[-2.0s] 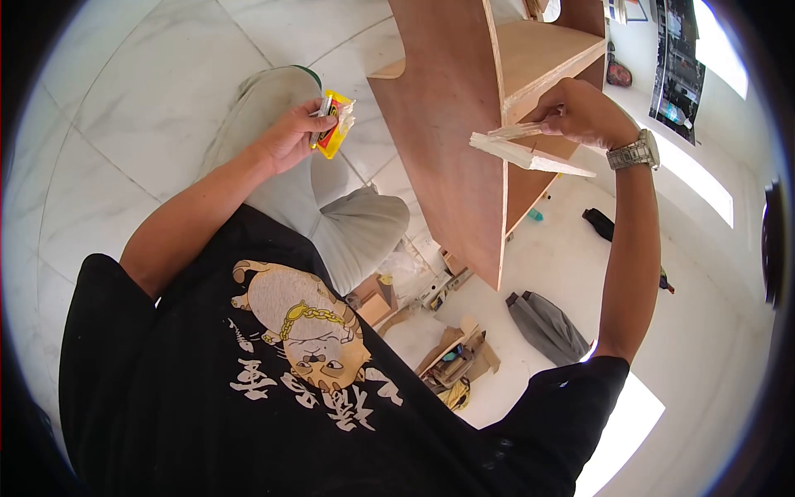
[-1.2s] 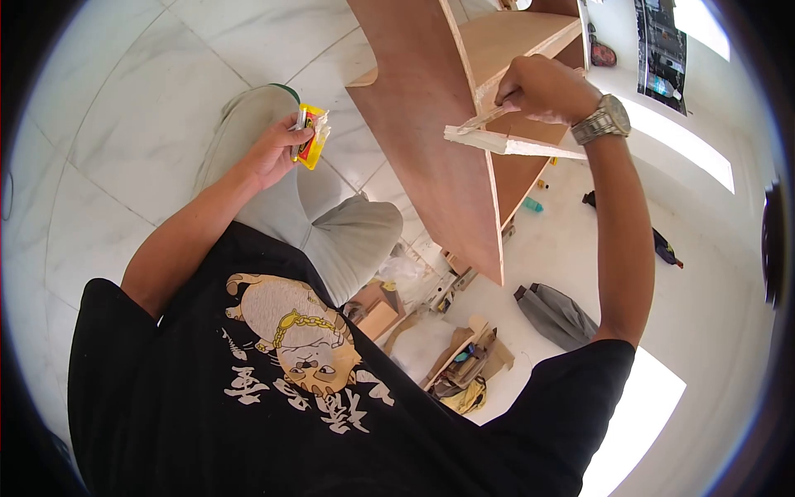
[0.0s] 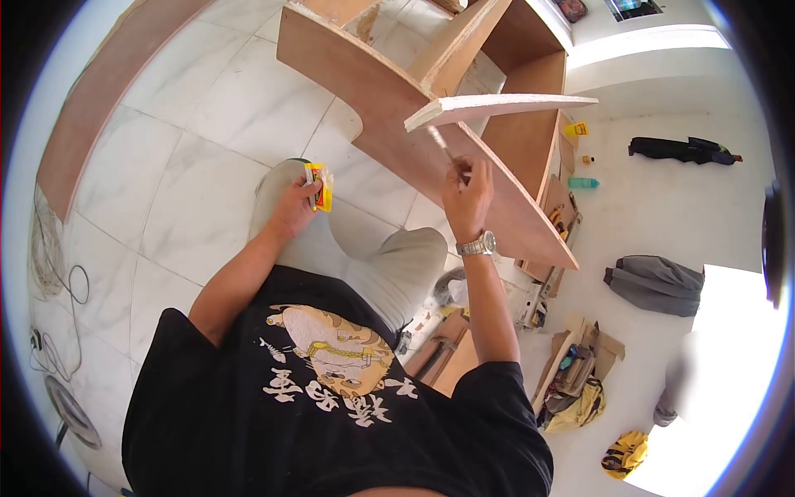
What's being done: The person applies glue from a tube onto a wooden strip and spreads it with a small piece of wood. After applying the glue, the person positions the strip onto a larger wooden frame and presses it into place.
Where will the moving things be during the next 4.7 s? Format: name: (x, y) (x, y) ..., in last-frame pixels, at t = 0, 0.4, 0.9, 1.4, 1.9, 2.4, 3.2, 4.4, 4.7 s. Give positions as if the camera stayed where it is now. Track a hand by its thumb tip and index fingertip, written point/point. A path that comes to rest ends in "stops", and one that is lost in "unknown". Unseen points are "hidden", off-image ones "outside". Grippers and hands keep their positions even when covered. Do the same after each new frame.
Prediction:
yellow glue packet: (319, 188) (320, 187) (319, 186) (320, 187) (319, 188) (321, 184) (506, 257) (523, 169) (526, 167)
small wooden spreader stick: (443, 147) (457, 136) (450, 137) (448, 136) (432, 138) (506, 114) (519, 287) (539, 171) hidden
left hand: (318, 182)/(321, 170) (319, 183)/(320, 172) (320, 183)/(321, 172) (320, 184)/(321, 172) (320, 184)/(321, 173) (322, 181)/(323, 168) (433, 237)/(433, 226) (256, 221)/(250, 224) (261, 221)/(254, 224)
right hand: (450, 168)/(455, 162) (469, 158)/(476, 150) (468, 161)/(470, 148) (462, 158)/(469, 148) (452, 150)/(452, 143) (509, 129)/(520, 125) (508, 283)/(507, 289) (532, 175)/(531, 176) (540, 170)/(540, 172)

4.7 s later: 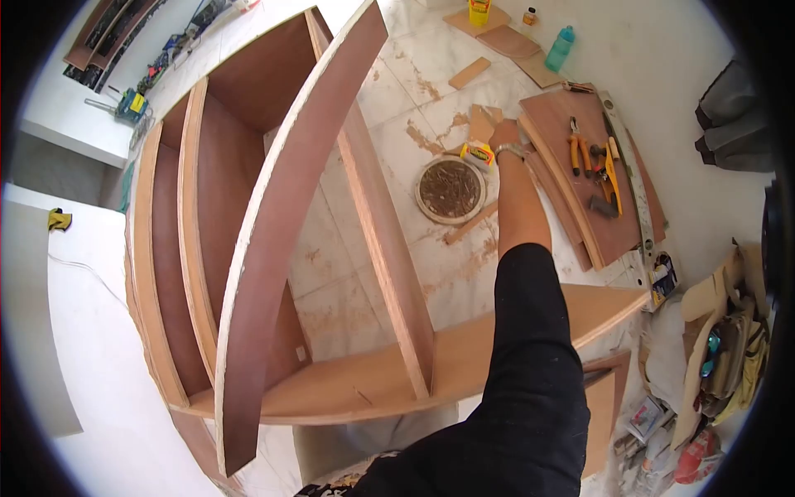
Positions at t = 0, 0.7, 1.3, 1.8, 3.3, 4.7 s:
long plywood strip: (280, 193) (280, 193) (280, 193) (280, 193) (233, 255) (323, 134)
left hand: (293, 486)/(295, 485) (289, 484)/(292, 483) (288, 475)/(291, 474) (296, 476)/(303, 472) outside (261, 296)/(290, 290)
right hand: (495, 131)/(499, 129) (502, 149)/(506, 125) (615, 117)/(615, 117) (296, 462)/(313, 448) (335, 446)/(357, 411) (476, 333)/(494, 324)

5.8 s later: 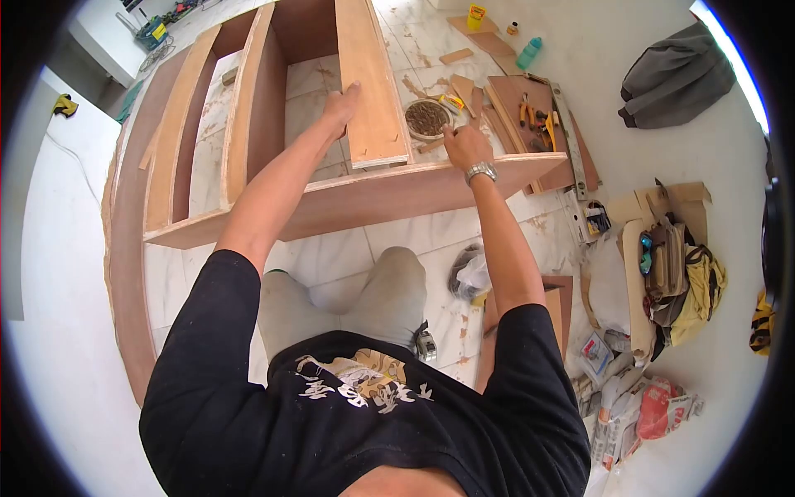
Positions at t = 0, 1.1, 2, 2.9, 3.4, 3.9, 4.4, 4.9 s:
long plywood strip: (366, 72) (366, 80) (358, 89) (362, 94) (364, 94) (380, 104) (397, 109) (397, 109)
left hand: (358, 83)/(362, 97) (357, 87)/(365, 94) (359, 87)/(366, 101) (359, 91)/(365, 101) (356, 92)/(359, 101) (359, 104)/(362, 112) (311, 267)/(314, 261) (464, 281)/(467, 265)
right hand: (447, 127)/(458, 141) (444, 125)/(457, 145) (385, 148)/(409, 141) (385, 152)/(413, 138) (398, 150)/(408, 139) (534, 231)/(531, 238) (456, 299)/(457, 294) (455, 273)/(460, 263)

